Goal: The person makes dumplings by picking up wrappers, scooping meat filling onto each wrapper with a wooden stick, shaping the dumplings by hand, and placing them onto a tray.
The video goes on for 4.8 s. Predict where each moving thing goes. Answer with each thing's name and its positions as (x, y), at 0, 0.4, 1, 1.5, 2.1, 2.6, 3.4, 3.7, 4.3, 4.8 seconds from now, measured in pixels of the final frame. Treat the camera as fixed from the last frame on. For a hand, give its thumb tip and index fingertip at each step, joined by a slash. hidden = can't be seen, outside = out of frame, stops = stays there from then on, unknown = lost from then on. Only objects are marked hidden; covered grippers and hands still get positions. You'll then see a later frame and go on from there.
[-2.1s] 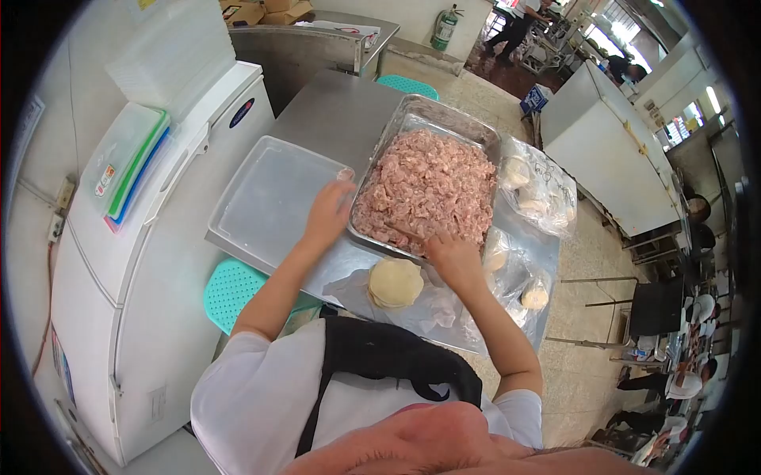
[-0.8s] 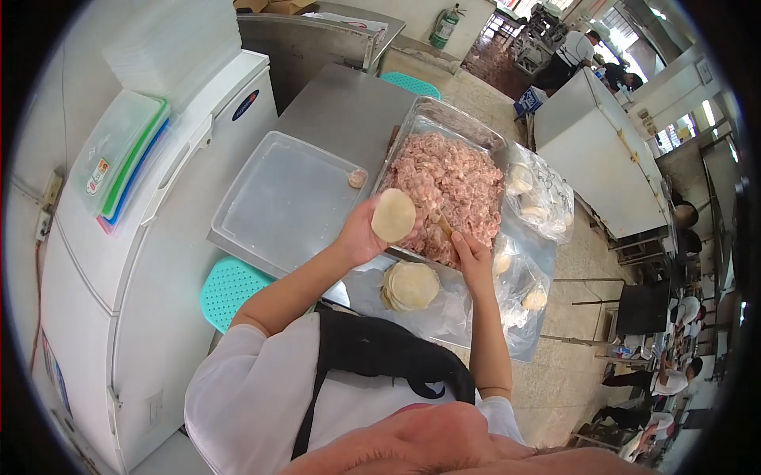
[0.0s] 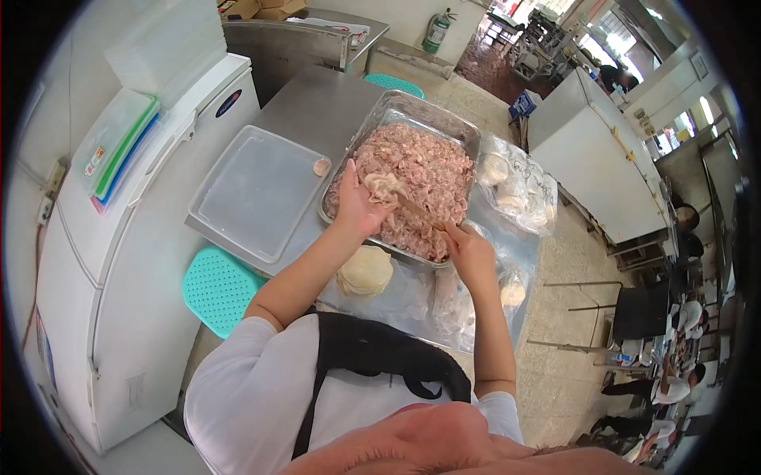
wooden stick: (417, 210) (423, 215) (445, 226) (444, 232) (436, 228) (420, 235) (387, 198) (403, 211) (405, 215) (362, 234)
dumpling wrapper / meat dumpling: (380, 188) (393, 191) (403, 205) (404, 213) (392, 209) (391, 213) (353, 181) (305, 168) (310, 161) (308, 161)
left hand: (349, 158)/(386, 163) (366, 157)/(396, 171) (421, 221)/(423, 200) (419, 233)/(421, 205) (407, 227)/(401, 205) (410, 236)/(412, 211) (365, 196)/(363, 176) (305, 174)/(307, 156) (311, 164)/(307, 134) (353, 258)/(357, 246)
right hand: (445, 233)/(446, 222) (449, 238)/(449, 222) (471, 244)/(466, 231) (467, 253)/(460, 241) (455, 241)/(456, 232) (438, 248)/(432, 245) (408, 220)/(410, 210) (422, 233)/(425, 226) (406, 235)/(411, 233) (381, 235)/(389, 240)

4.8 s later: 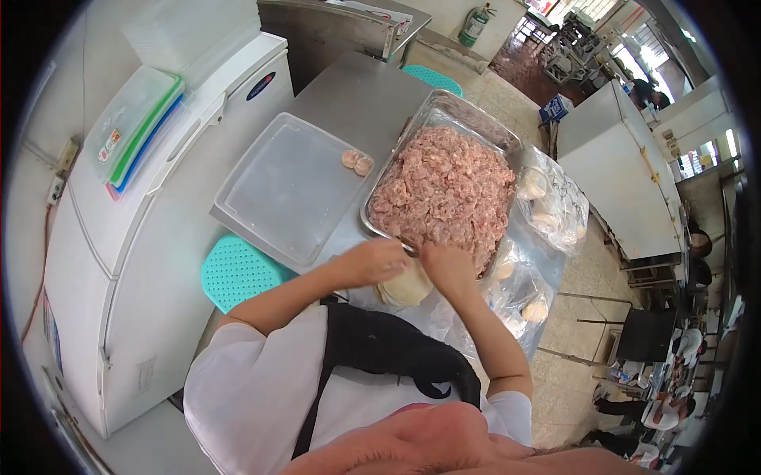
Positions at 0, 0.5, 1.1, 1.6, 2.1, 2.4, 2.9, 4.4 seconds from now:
wooden stick: (407, 247) (426, 242) (449, 235) (463, 239) (457, 228) (496, 240) (486, 230) (465, 246)
dumpling wrapper / meat dumpling: (405, 283) (409, 283) (414, 261) (428, 196) (435, 197) (459, 205) (443, 213) (429, 225)
left hand: (399, 274)/(404, 262) (409, 284)/(411, 279) (416, 246)/(427, 244) (397, 162)/(437, 168) (412, 157)/(446, 176) (469, 218)/(472, 189) (458, 234)/(458, 221) (436, 241)/(437, 226)
right hand: (427, 250)/(433, 255) (426, 225)/(429, 224) (460, 236)/(447, 246) (473, 251)/(473, 241) (476, 256)/(481, 240) (506, 256)/(499, 243) (504, 255)/(505, 240) (483, 275)/(487, 262)

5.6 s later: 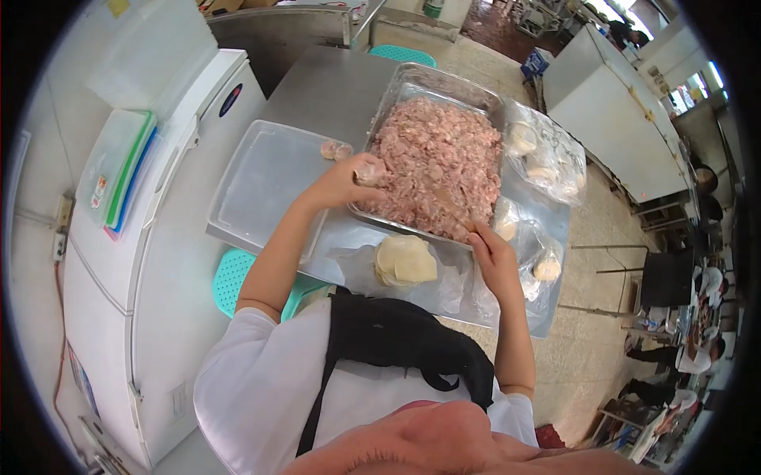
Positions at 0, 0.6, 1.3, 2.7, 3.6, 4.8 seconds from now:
dumpling wrapper / meat dumpling: (367, 173) (315, 144) stops
dumpling wrapper / meat dumpling: hidden (409, 258) (417, 263) (419, 174) (422, 190) (422, 185)
left hand: (380, 197)/(382, 173) (317, 147)/(306, 117) (420, 278)/(426, 264) (387, 137)/(425, 149) (430, 210)/(431, 184) (432, 205)/(429, 180)
right hand: (471, 236)/(471, 223) (466, 233)/(466, 220) (471, 228)/(479, 232) (500, 240)/(498, 220) (482, 229)/(479, 217) (489, 232)/(489, 221)

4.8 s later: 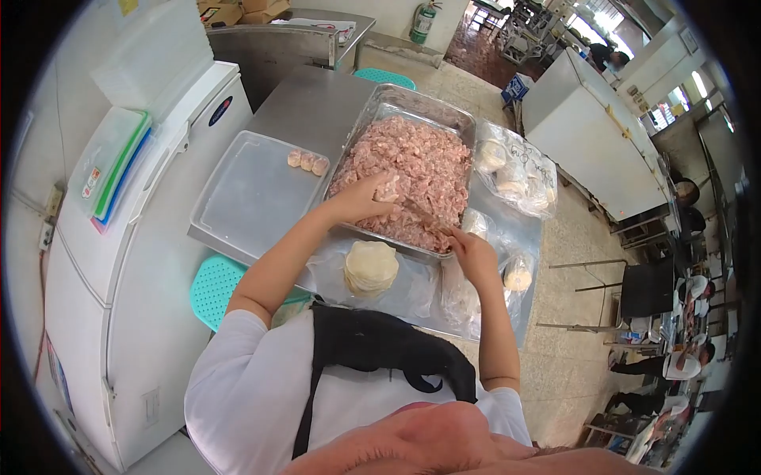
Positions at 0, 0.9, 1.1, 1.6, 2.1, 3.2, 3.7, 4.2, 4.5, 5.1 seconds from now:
wooden stick: (428, 220) (423, 219) (411, 214) (405, 211) (435, 215) (392, 212) (397, 220) (409, 213) (405, 223) (408, 214)
dumpling wrapper / meat dumpling: (388, 190) (388, 186) (383, 197) (370, 189) (284, 160) (286, 154) stops
dumpling wrapper / meat dumpling: hidden hidden hidden hidden (369, 261) (374, 262) (373, 262) (372, 237) (370, 220) (373, 178)
left hand: (397, 209)/(396, 188) (398, 205)/(396, 192) (393, 213)/(394, 197) (383, 205)/(384, 186) (283, 165)/(283, 147) (372, 263)/(375, 252) (372, 256)/(375, 253) (369, 222)/(371, 221) (364, 210)/(363, 205) (345, 151)/(377, 152)
right hand: (454, 238)/(454, 228) (436, 232)/(434, 222) (435, 233)/(435, 221) (425, 227)/(426, 212) (443, 232)/(441, 225) (415, 214)/(427, 218) (408, 220)/(418, 228) (412, 219)/(409, 230) (395, 238)/(398, 244) (423, 227)/(425, 216)

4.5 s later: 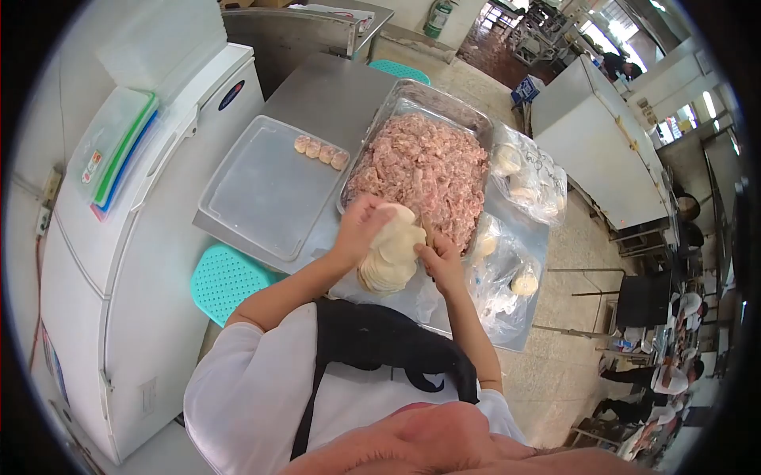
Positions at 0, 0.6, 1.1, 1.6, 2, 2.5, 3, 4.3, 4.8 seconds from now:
wooden stick: (427, 226) (430, 217) (423, 208) (442, 228) (451, 217) (430, 229) (404, 212) (447, 227) (447, 246)
dumpling wrapper / meat dumpling: (392, 221) (397, 177) (402, 182) (414, 205) (406, 197) (402, 209) (373, 188) (290, 139) (290, 139)
dumpling wrapper / meat dumpling: (408, 241) (408, 246) (408, 246) (408, 246) (408, 246) (408, 246) (408, 246) (408, 246) (386, 204)
left hand: (387, 210)/(386, 206) (369, 147)/(401, 152) (373, 142)/(408, 156) (429, 228)/(439, 208) (421, 210)/(412, 182) (411, 229)/(412, 204) (387, 206)/(384, 187) (392, 230)/(400, 209) (373, 189)/(379, 189)
right hand: (416, 241)/(418, 246) (445, 232)/(447, 221) (453, 231)/(454, 216) (466, 249)/(463, 236) (460, 232)/(458, 221) (452, 248)/(447, 233) (434, 231)/(435, 216) (478, 237)/(482, 235) (462, 250)/(471, 254)

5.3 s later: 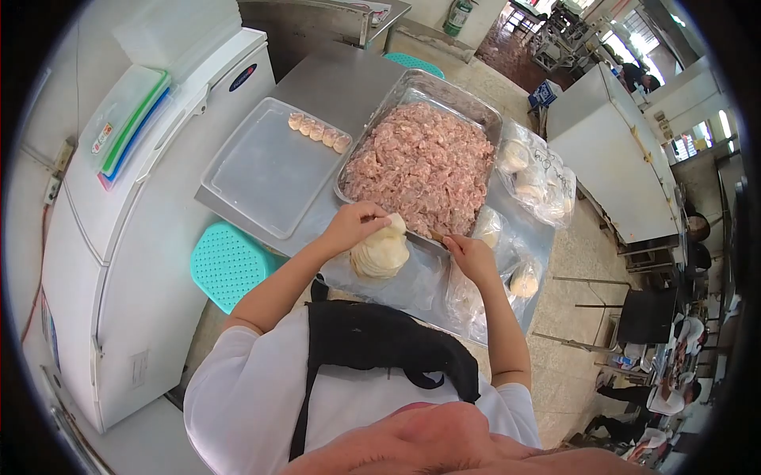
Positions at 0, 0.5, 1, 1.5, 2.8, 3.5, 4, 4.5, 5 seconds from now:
wooden stick: (433, 235) (422, 212) (428, 200) (416, 195) (447, 195) (432, 201) (413, 189) (447, 216) (447, 200)
dumpling wrapper / meat dumpling: (390, 227) (399, 222) (386, 178) (388, 174) (401, 177) (400, 181) (380, 161) (275, 121) (286, 116)
left hand: (385, 223)/(386, 220) (396, 214)/(400, 214) (376, 155)/(393, 157) (366, 127)/(406, 142) (413, 187)/(404, 169) (406, 199)/(408, 176) (392, 180)/(395, 161) (280, 127)/(276, 106) (286, 117)/(280, 90)
right hand: (447, 237)/(450, 241) (410, 220)/(409, 230) (432, 205)/(421, 208) (432, 220)/(438, 212) (465, 220)/(467, 209) (456, 220)/(457, 208) (430, 209)/(434, 198) (454, 236)/(454, 232) (451, 231)/(446, 232)

